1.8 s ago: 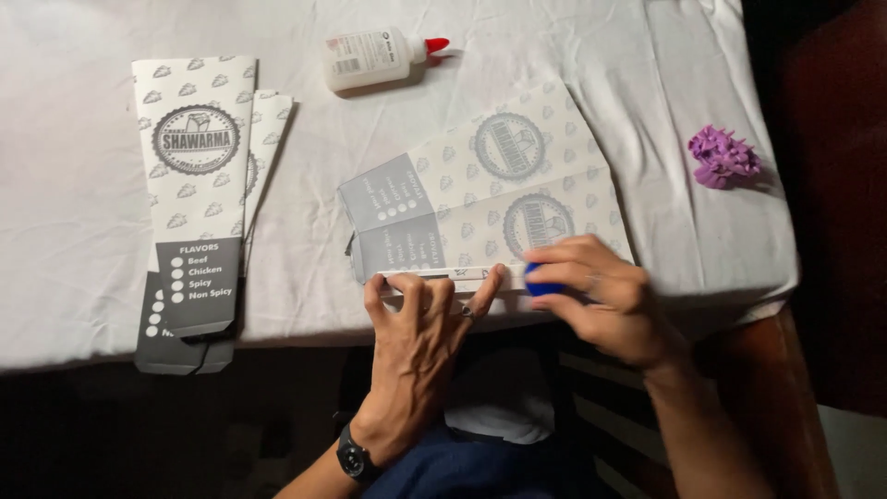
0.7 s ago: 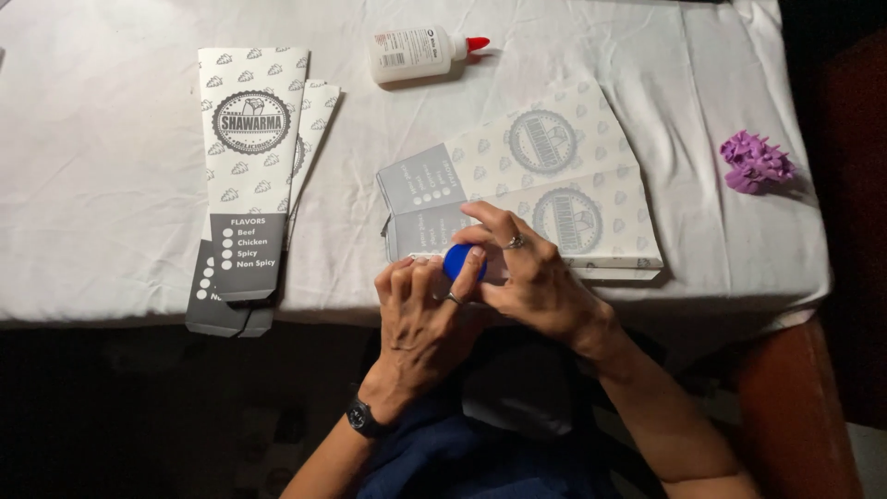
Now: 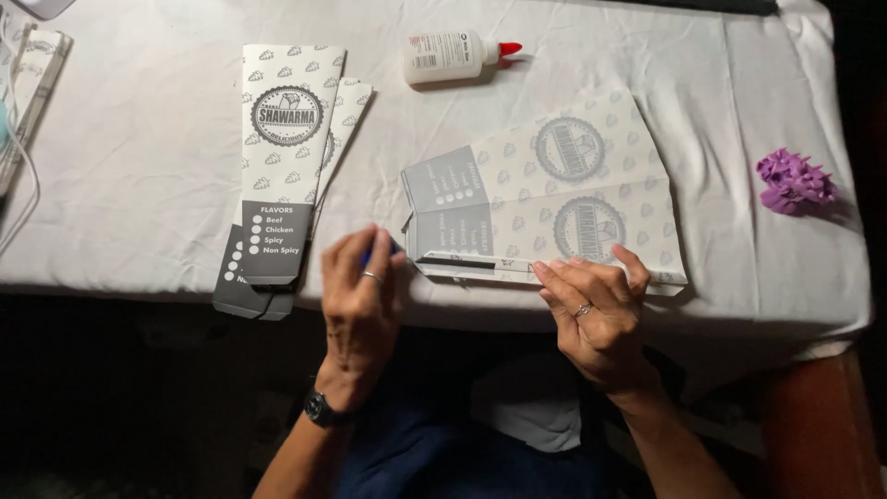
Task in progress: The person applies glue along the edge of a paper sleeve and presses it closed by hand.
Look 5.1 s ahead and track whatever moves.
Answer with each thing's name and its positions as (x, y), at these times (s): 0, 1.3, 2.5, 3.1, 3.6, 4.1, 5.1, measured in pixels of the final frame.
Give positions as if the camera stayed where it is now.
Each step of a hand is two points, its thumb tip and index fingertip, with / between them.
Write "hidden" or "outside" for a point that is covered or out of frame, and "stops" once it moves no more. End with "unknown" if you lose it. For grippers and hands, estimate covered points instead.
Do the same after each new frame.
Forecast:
blue bottle cap: (377, 249) (357, 230) stops
printed shawarma paper sleeve: (543, 197) (542, 192) (535, 165) (541, 186) (535, 203) stops
left hand: (403, 255)/(388, 231) (414, 255)/(416, 264) (503, 293)/(492, 247) (532, 286)/(492, 232) (533, 282)/(491, 233) (525, 282)/(492, 238) (465, 229)/(463, 236)
right hand: (539, 288)/(535, 267) (538, 261)/(540, 259) (524, 216)/(536, 250) (526, 105)/(518, 104) (542, 201)/(541, 203) (510, 238)/(516, 236) (510, 233)/(511, 237)

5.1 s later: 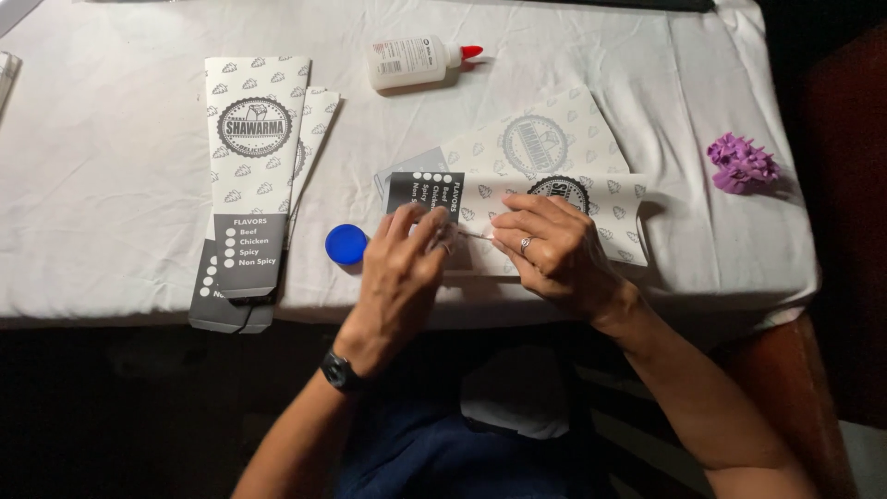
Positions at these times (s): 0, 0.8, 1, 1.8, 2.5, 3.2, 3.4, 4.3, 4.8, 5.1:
blue bottle cap: (345, 245) (345, 245) (345, 245) (345, 245) (345, 245) (345, 245) (335, 238) (604, 185) (397, 186) (617, 181)
printed shawarma paper sleeve: (516, 208) (531, 204) (533, 204) (522, 202) (519, 203) (512, 204) (505, 209) (503, 210) (531, 209) (503, 209)
left hand: (450, 232)/(449, 239) (427, 229)/(427, 241) (427, 226)/(430, 237) (443, 228)/(445, 240) (495, 261)/(494, 243) (505, 289)/(512, 283) (510, 288)/(520, 272) (494, 277)/(541, 242) (507, 310)/(529, 261) (504, 298)/(539, 251)
right hand: (495, 234)/(495, 237) (605, 255)/(600, 255) (606, 260)/(601, 258) (610, 249)/(611, 254) (601, 262)/(589, 258) (357, 269)/(346, 244) (344, 255)/(333, 256) (590, 209)/(585, 184) (382, 205)/(378, 188) (607, 201)/(605, 182)

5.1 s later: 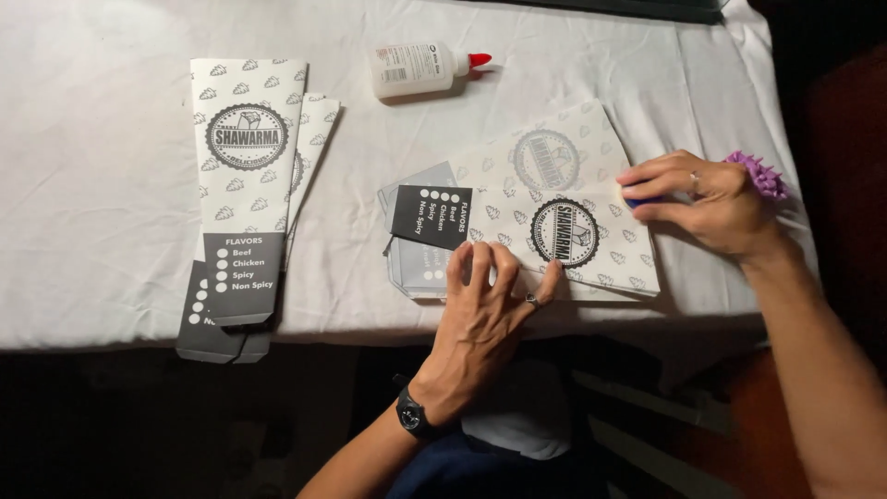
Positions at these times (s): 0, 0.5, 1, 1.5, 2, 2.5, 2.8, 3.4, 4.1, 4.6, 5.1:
blue bottle cap: (642, 198) (392, 211) (681, 198) (679, 199) (693, 196) stops
printed shawarma paper sleeve: (524, 226) (559, 211) (532, 232) (481, 190) (252, 180) (256, 179) (248, 193) stops
printed shawarma paper sleeve: (527, 168) (527, 168) (527, 168) (527, 168) (527, 168) (525, 209) stops
left hand: (516, 313)/(556, 267) (516, 319)/(541, 273) (511, 284)/(562, 255) (416, 184)/(469, 133) (322, 244)/(233, 204) (300, 238)/(251, 215) (298, 233)/(213, 178) (488, 296)/(480, 287) (488, 290)/(480, 290) (483, 276)/(473, 280) (486, 291)/(475, 281)
right hand: (628, 216)/(626, 198) (379, 227)/(377, 215) (664, 206)/(669, 191) (663, 204)/(669, 188) (645, 236)/(648, 221) (574, 296)/(579, 288) (574, 297)/(577, 289) (576, 286)/(575, 286) (575, 284)/(575, 283) (559, 281)/(563, 287) (560, 278)/(564, 286)

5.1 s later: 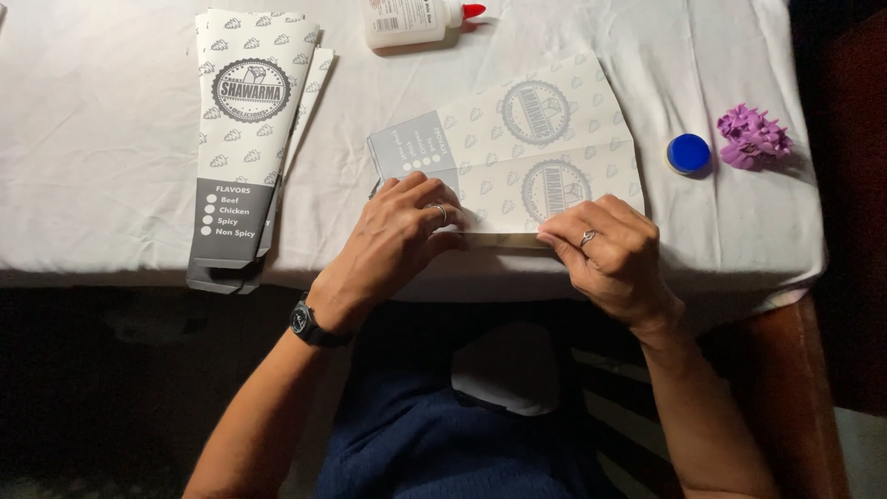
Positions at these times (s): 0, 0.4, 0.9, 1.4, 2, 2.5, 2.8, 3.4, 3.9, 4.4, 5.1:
left hand: (468, 240)/(459, 230) (466, 232)/(458, 232) (457, 222)/(450, 234) (407, 221)/(410, 228) (406, 216)/(404, 227) (403, 227)/(397, 227) (405, 213)/(392, 221) (407, 214)/(395, 221) (439, 235)/(445, 236) (450, 272)/(474, 227) (465, 303)/(499, 224)
right hand: (541, 227)/(546, 236) (535, 228)/(542, 237) (494, 238)/(502, 232) (483, 229)/(488, 233) (468, 232)/(474, 234) (467, 227)/(476, 232) (465, 217)/(474, 226) (469, 215)/(478, 217) (469, 220)/(492, 222) (519, 224)/(526, 226) (559, 230)/(574, 230)

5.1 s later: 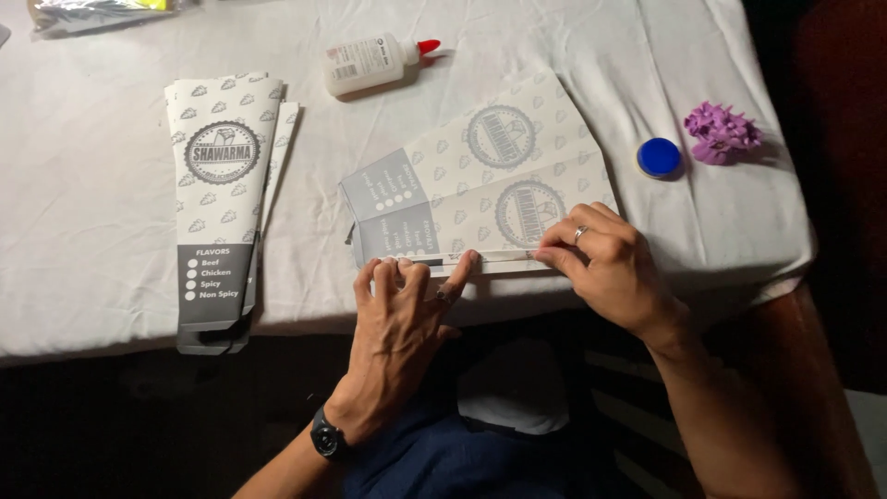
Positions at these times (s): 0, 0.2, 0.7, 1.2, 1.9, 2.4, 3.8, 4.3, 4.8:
blue bottle cap: (658, 157) (658, 157) (658, 157) (658, 157) (653, 159) (625, 246) (525, 251) (454, 257) (426, 257)
left hand: (454, 332)/(473, 255) (455, 334)/(482, 256) (460, 328)/(492, 255) (439, 303)/(495, 248) (440, 297)/(496, 253) (445, 294)/(496, 250) (443, 291)/(444, 255) (435, 294)/(446, 247) (470, 265)/(451, 243)
right hand: (535, 252)/(549, 251) (534, 252)/(544, 245) (541, 251)/(572, 248) (561, 251)/(580, 240) (631, 167)/(648, 160) (606, 263)/(616, 239) (502, 269)/(504, 244) (429, 285)/(436, 229) (494, 273)/(490, 255)

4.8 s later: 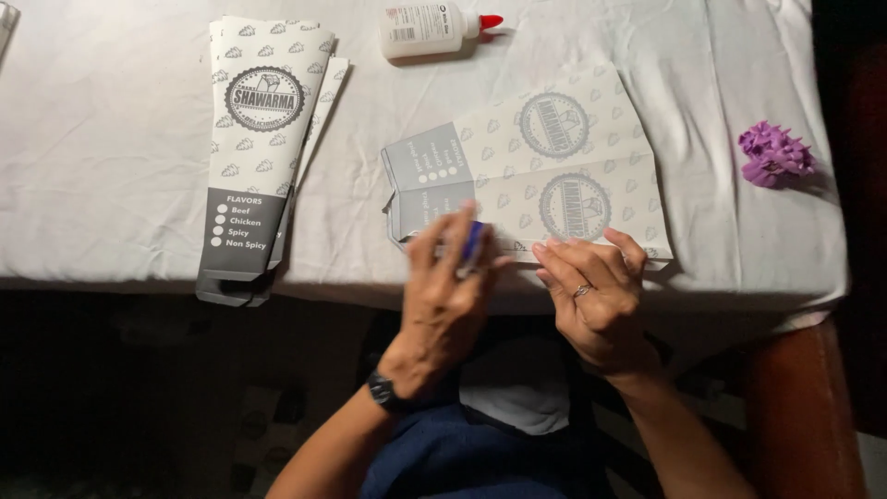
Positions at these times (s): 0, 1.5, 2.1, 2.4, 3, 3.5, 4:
blue bottle cap: (468, 241) (351, 218) stops
printed shawarma paper sleeve: (524, 173) (534, 175) (529, 175) (673, 72) (534, 156) (519, 162) (521, 176)
left hand: (513, 255)/(498, 231) (421, 250)/(419, 261) (490, 264)/(500, 249) (496, 271)/(487, 259) (509, 260)/(490, 210) (523, 264)/(487, 218) (521, 265)/(488, 221)
right hand: (535, 267)/(535, 248) (549, 258)/(548, 248) (538, 243)/(545, 243) (738, 135)/(731, 149) (507, 222)/(533, 235) (520, 136)/(521, 123) (532, 115)/(538, 111)

